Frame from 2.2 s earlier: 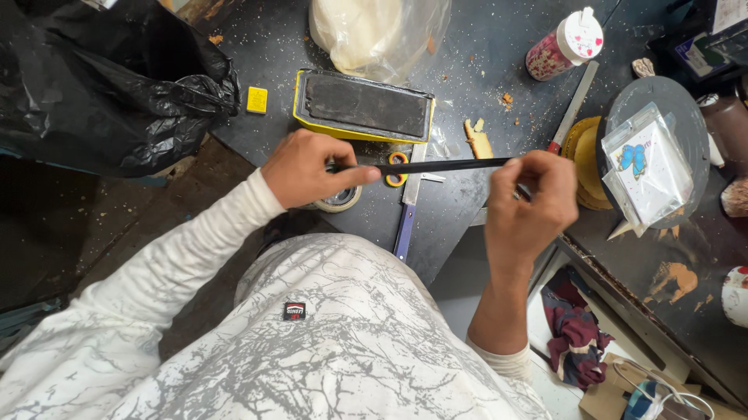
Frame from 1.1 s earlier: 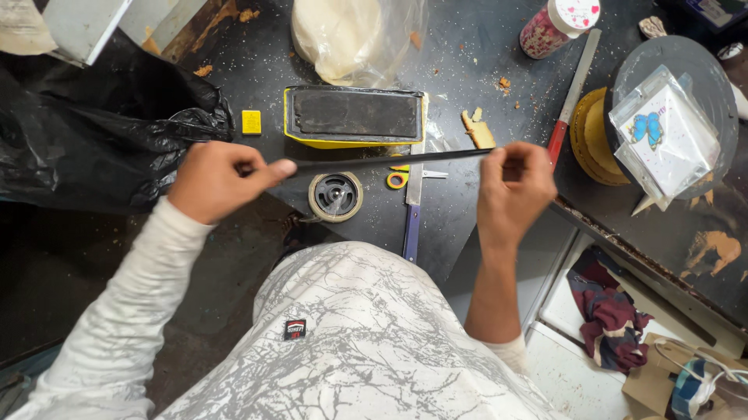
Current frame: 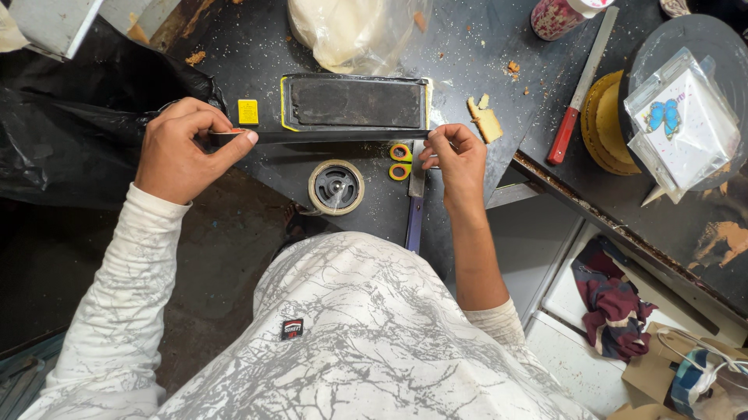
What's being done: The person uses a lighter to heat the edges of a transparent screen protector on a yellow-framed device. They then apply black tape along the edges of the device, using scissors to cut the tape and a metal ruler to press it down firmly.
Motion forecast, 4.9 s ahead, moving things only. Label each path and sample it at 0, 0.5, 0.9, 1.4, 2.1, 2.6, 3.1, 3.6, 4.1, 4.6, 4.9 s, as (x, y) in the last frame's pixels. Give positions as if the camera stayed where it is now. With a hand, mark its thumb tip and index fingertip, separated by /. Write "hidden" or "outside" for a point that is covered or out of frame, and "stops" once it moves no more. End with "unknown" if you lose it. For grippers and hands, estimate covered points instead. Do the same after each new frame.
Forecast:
black tape roll: (224, 138) (228, 136) (228, 136) (228, 137) (230, 140) (232, 142) (235, 145) (239, 148) (241, 149) (245, 153) (248, 150)
left hand: (252, 138)/(226, 134) (255, 136)/(231, 132) (254, 135)/(231, 132) (256, 137)/(232, 133) (257, 140)/(233, 135) (258, 143)/(235, 138) (260, 146)/(237, 142) (262, 150)/(239, 149) (265, 152)/(241, 150) (267, 155)/(242, 155) (271, 154)/(245, 153)
right hand: (433, 132)/(432, 135) (434, 131)/(433, 134) (434, 130)/(434, 134) (430, 132)/(437, 126) (428, 142)/(428, 133) (415, 142)/(415, 131) (406, 142)/(407, 135) (392, 145)/(391, 137) (375, 147)/(369, 141) (398, 144)/(394, 138) (397, 144)/(389, 140)

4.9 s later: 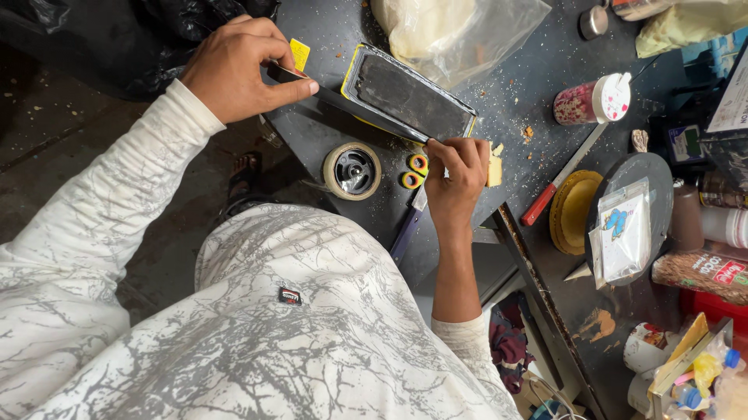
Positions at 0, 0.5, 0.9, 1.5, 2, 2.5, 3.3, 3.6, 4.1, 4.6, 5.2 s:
black tape roll: (286, 73) (288, 78) (291, 77) (295, 74) (302, 77) (310, 76) (333, 82) (343, 85) (351, 84) (359, 82) (362, 80)
yellow-framed device with dark screen: (409, 99) (409, 99) (409, 99) (412, 106) (416, 109) (420, 114) (440, 122) (445, 128) stops
left hand: (309, 92)/(279, 74) (310, 94)/(282, 79) (312, 94)/(285, 78) (316, 92)/(291, 75) (321, 95)/(296, 79) (328, 94)/(305, 79) (353, 104)/(333, 85) (363, 106)/(352, 81) (365, 106)/(364, 78) (364, 102)/(355, 80) (374, 100)/(357, 85)
right hand: (431, 149)/(430, 143) (417, 144)/(415, 140) (409, 138)/(408, 133) (405, 145)/(412, 136) (401, 139)/(403, 130) (393, 134)/(394, 124) (391, 134)/(393, 116) (385, 131)/(396, 116) (429, 142)/(464, 133) (471, 159)/(505, 159) (474, 190)/(477, 190)

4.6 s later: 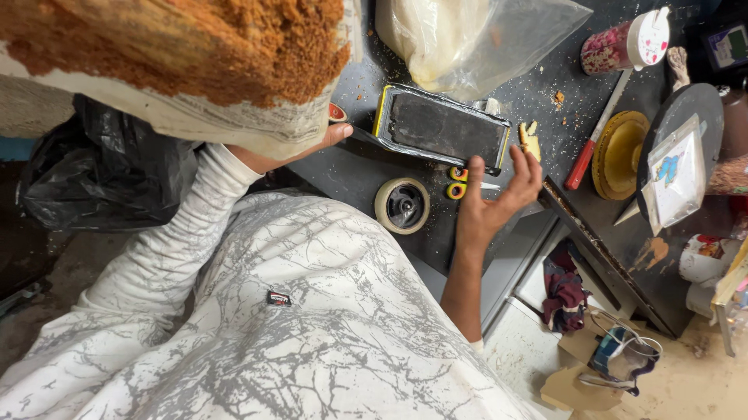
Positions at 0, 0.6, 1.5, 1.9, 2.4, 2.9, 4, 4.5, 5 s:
yellow-handled scissors: (466, 183) (466, 183) (457, 189) (457, 201) (465, 204) (453, 221) (437, 207) (396, 210) (360, 165)
blue-handled knife: (492, 108) (492, 108) (483, 190) (480, 201) (492, 192) (489, 203) stops
left hand: (344, 135)/(331, 112) (353, 130)/(332, 120) (353, 117)/(341, 111) (354, 118)/(336, 113) (354, 119)/(335, 112) (354, 117)/(341, 101) (356, 118)/(338, 111) stops
right hand: (472, 156)/(510, 146) (484, 185)/(488, 183) (449, 197)/(468, 189) (441, 206)/(450, 208) (449, 204)/(463, 207) (441, 220)/(465, 212) (479, 235)/(437, 237) (391, 236)/(394, 204) (361, 191)/(357, 163)

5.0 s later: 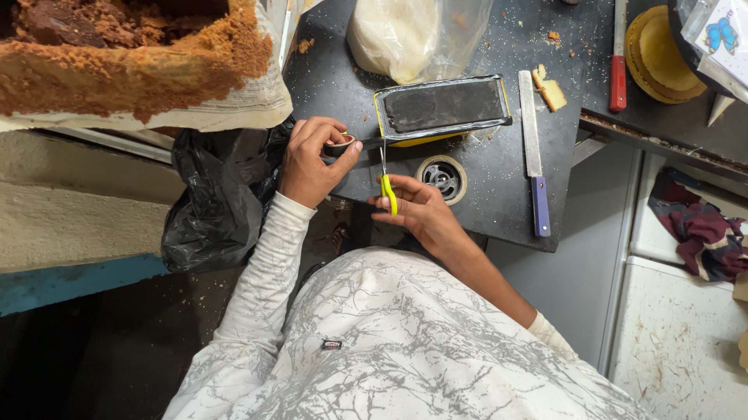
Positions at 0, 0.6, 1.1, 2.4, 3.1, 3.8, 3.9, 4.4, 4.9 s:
black tape roll: (339, 145) (340, 146) (342, 148) (338, 157) (338, 161) (333, 161) (334, 161) (329, 159) (327, 146)
yellow-handled scissors: (386, 181) (382, 178) (387, 175) (386, 172) (385, 178) (378, 174) (378, 175) (440, 200) (475, 162)
left hand: (357, 147)/(341, 147) (358, 148)/(342, 149) (359, 149)/(341, 151) (358, 153)/(340, 155) (358, 161)/(341, 160) (352, 159)/(335, 159) (352, 160)/(335, 159) (347, 151)/(330, 155) (341, 133)/(332, 143)
right hand: (392, 201)/(383, 180) (387, 196)/(380, 175) (392, 194)/(386, 173) (389, 191)/(380, 170) (385, 196)/(378, 175) (381, 195)/(374, 174) (379, 196)/(372, 173) (458, 218)/(456, 199) (454, 162)/(454, 151)

